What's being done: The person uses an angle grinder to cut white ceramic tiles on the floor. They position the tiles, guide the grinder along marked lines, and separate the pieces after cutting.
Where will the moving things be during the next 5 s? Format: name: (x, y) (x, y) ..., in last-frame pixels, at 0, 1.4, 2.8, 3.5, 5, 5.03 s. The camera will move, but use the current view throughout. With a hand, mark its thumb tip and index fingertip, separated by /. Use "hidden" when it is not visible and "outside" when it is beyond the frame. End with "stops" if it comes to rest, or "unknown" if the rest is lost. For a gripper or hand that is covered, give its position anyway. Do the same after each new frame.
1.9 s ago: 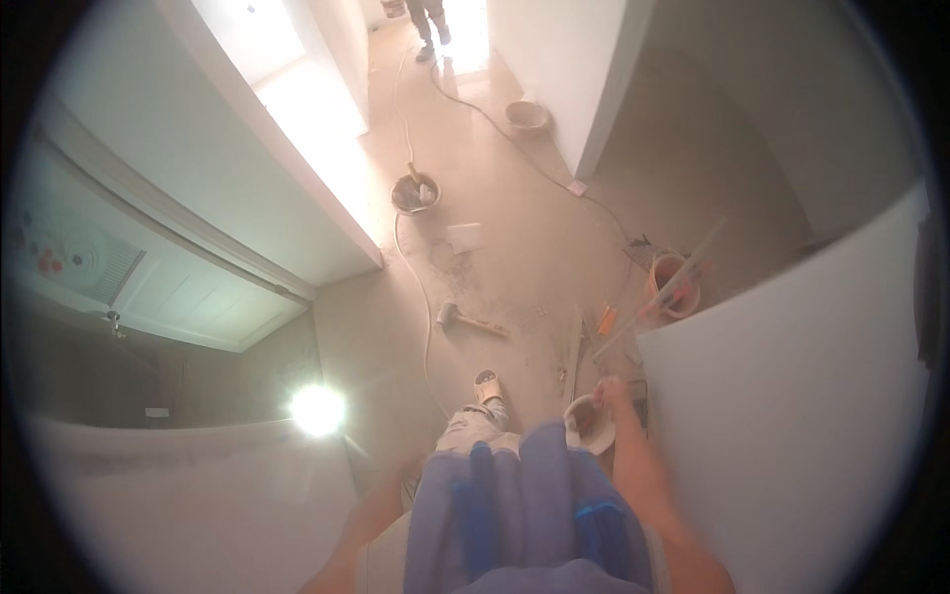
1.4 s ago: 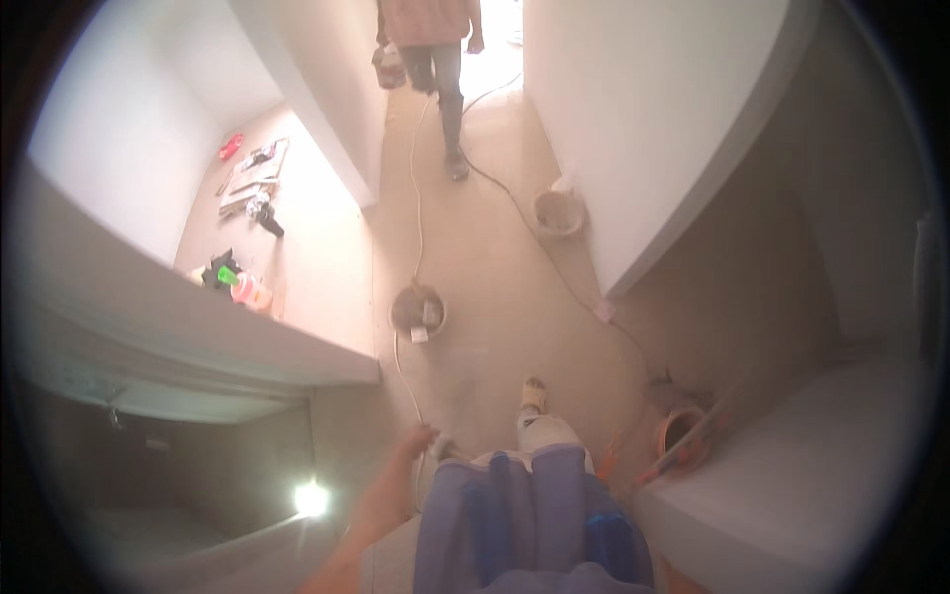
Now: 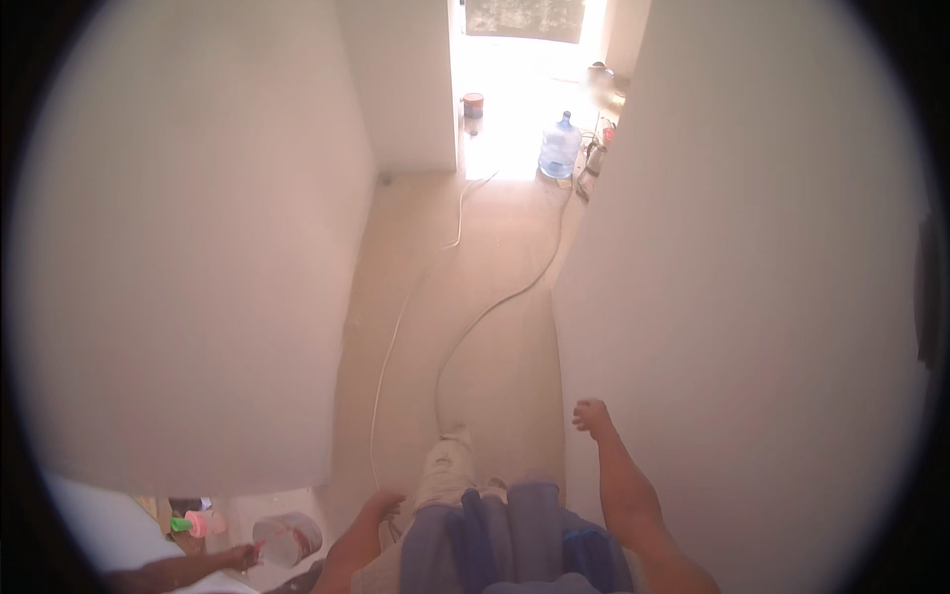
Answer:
left hand: (406, 504)/(403, 501) (456, 190)/(451, 199) (490, 78)/(488, 83) (490, 66)/(488, 71) (523, 37)/(520, 40) (523, 36)/(521, 39)
right hand: (574, 411)/(573, 410) (564, 168)/(562, 171) (551, 93)/(550, 95) (543, 41)/(542, 43) (561, 73)/(571, 79) (560, 74)/(568, 80)

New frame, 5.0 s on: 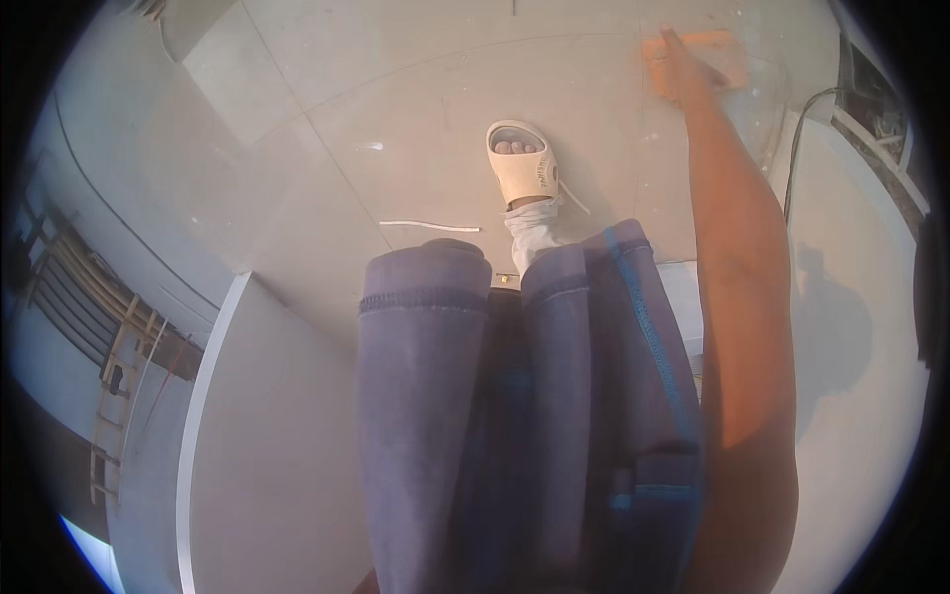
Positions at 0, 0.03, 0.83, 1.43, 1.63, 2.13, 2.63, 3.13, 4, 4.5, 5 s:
orange clay brick: (698, 61) (687, 59) hidden hidden hidden (396, 442) (430, 451) (453, 455) (460, 456) (463, 456) hidden
left hand: (437, 487)/(436, 479) (439, 491)/(439, 484) (478, 438)/(493, 419) (533, 424)/(543, 412) (545, 440)/(553, 427) (522, 435)/(528, 422) (531, 457)/(533, 450) (517, 448)/(519, 442) (513, 448)/(514, 444) stops
right hand: (661, 44)/(697, 73) (652, 40)/(684, 66) (445, 389)/(456, 324) (378, 407)/(367, 384) (370, 400)/(362, 382) (397, 440)/(387, 428) (427, 442)/(420, 433) (450, 453)/(447, 447) (456, 453)/(452, 448) (466, 455)/(463, 450) (471, 455)/(467, 451)

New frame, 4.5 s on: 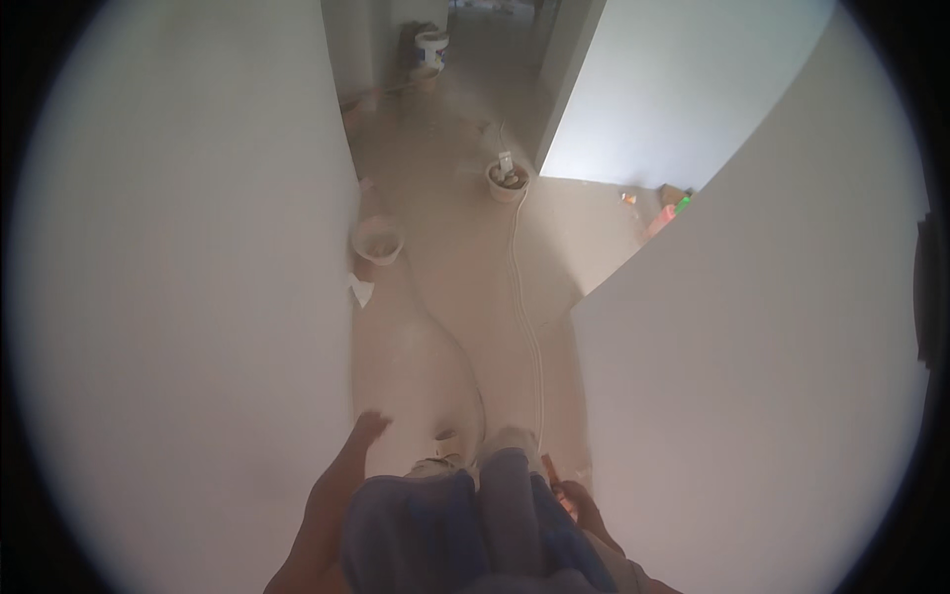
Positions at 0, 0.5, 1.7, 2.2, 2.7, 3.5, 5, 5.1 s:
orange clay brick: (558, 487) hidden hidden (515, 115) (518, 86) (522, 54) hidden hidden
left hand: (384, 423)/(379, 428) (386, 331)/(385, 336) (398, 135)/(396, 141) (419, 85)/(418, 89) (446, 55)/(446, 57) (472, 24)/(472, 26) outside/(478, 3) outside
right hand: (547, 484)/(552, 491) (548, 371)/(557, 382) (506, 137)/(512, 149) (507, 90)/(511, 100) (510, 69)/(513, 77) (518, 37)/(520, 43) (502, 17)/(505, 21) (502, 15)/(505, 19)

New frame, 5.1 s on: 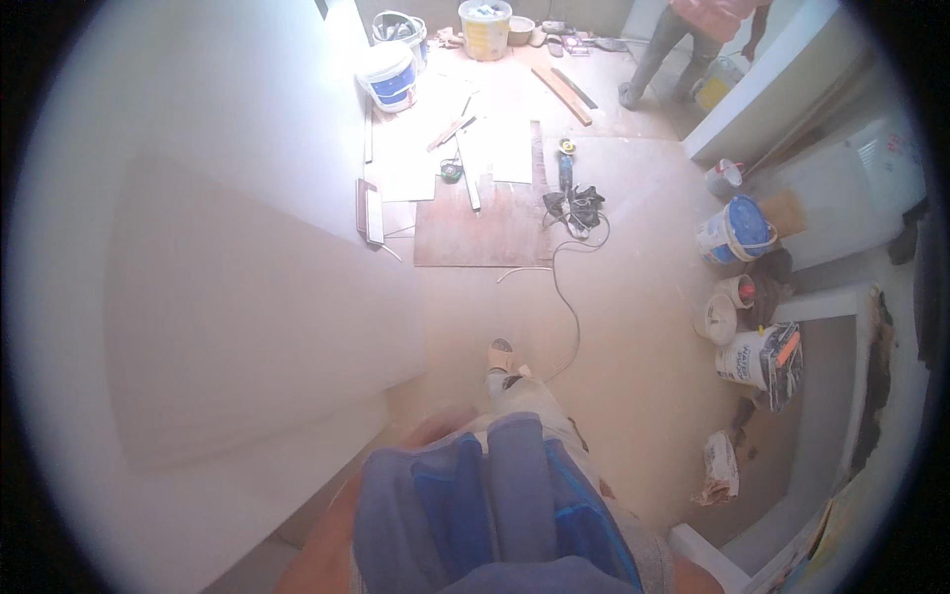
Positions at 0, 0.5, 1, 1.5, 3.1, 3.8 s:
orange clay brick: hidden (587, 315) (531, 235) (507, 233) (509, 228) (509, 217)
narrow white ceramic tile strip: (505, 156) (505, 156) (505, 156) (505, 156) (503, 126) (505, 123)
left hand: (490, 428)/(478, 429) (483, 302)/(472, 311) (461, 238)/(453, 249) (496, 182)/(486, 187) (493, 129)/(492, 133) (494, 123)/(494, 126)
right hand: (567, 458)/(575, 458) (585, 300)/(604, 306) (529, 217)/(544, 213) (514, 227)/(512, 209) (530, 187)/(530, 188) (506, 209)/(516, 214)

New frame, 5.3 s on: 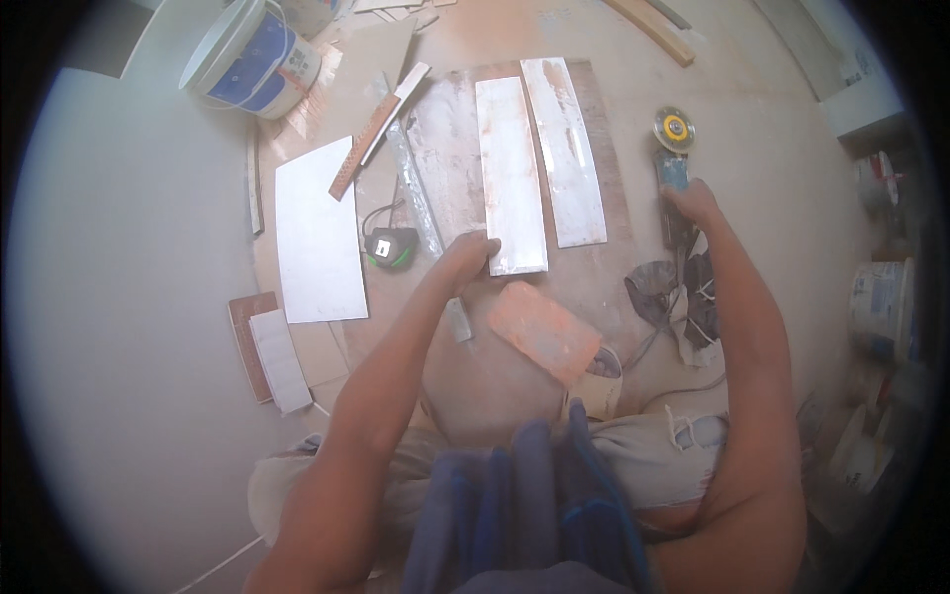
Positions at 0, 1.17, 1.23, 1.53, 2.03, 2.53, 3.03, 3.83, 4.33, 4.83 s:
narrow white ceramic tile strip: (511, 175) (506, 216) stops
teal angle grinder with yellow disc: (674, 175) (625, 196) (619, 201) (606, 201) (604, 195) (601, 255) (589, 199) (571, 188) (571, 203) (574, 218)
left hand: (498, 245)/(497, 254) (652, 289)/(626, 264) (643, 297)/(620, 267) (613, 304)/(597, 268) (534, 268)/(503, 253) (518, 283)/(509, 268) stops
right hand: (660, 190)/(682, 192) (621, 177)/(609, 182) (612, 186)/(603, 191) (593, 189)/(596, 197) (587, 188)/(596, 193) (584, 255)/(595, 252) (574, 197)/(586, 196) (549, 183)/(565, 181) (552, 199)/(564, 200) (554, 216)/(567, 217)

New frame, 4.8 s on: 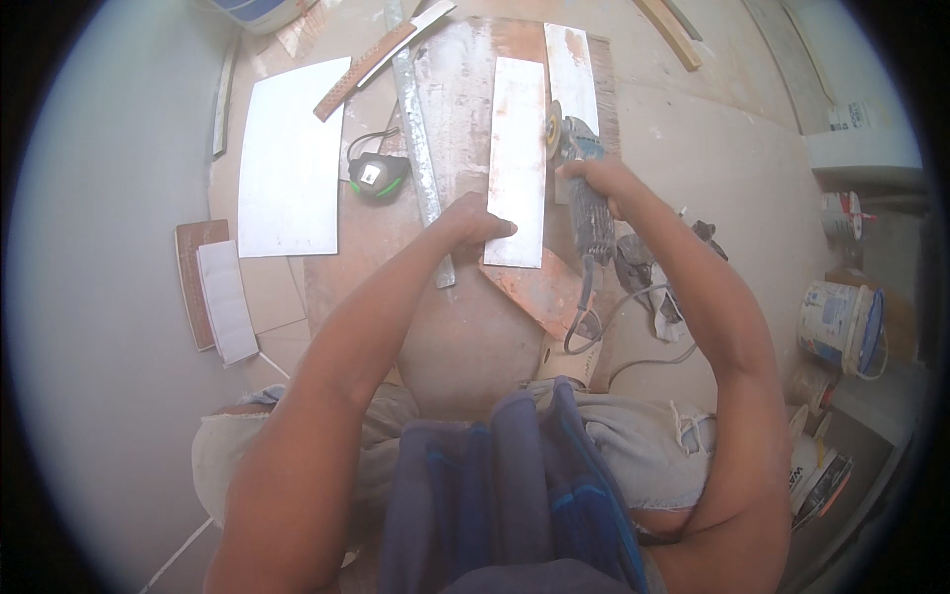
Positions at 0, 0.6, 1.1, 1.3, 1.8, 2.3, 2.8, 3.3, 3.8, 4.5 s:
narrow white ceramic tile strip: (515, 160) (513, 159) (521, 158) (519, 159) (517, 158) (521, 159) (522, 159) (522, 159) (547, 120) (544, 113)
teal angle grinder with yellow disc: (585, 177) (590, 199) (594, 195) (600, 206) (595, 243) (601, 240) (601, 216) (598, 263) (632, 203) (611, 162)
left hand: (512, 230)/(500, 215) (497, 196)/(485, 215) (498, 185)/(492, 207) stops
right hand: (560, 172)/(568, 177) (568, 196)/(575, 191) (574, 193)/(583, 189) (578, 208)/(585, 202) (576, 243)/(586, 236) (581, 240)/(588, 233) (581, 218)/(587, 209) (580, 267)/(586, 256) (614, 195)/(614, 197) (593, 156)/(600, 158)

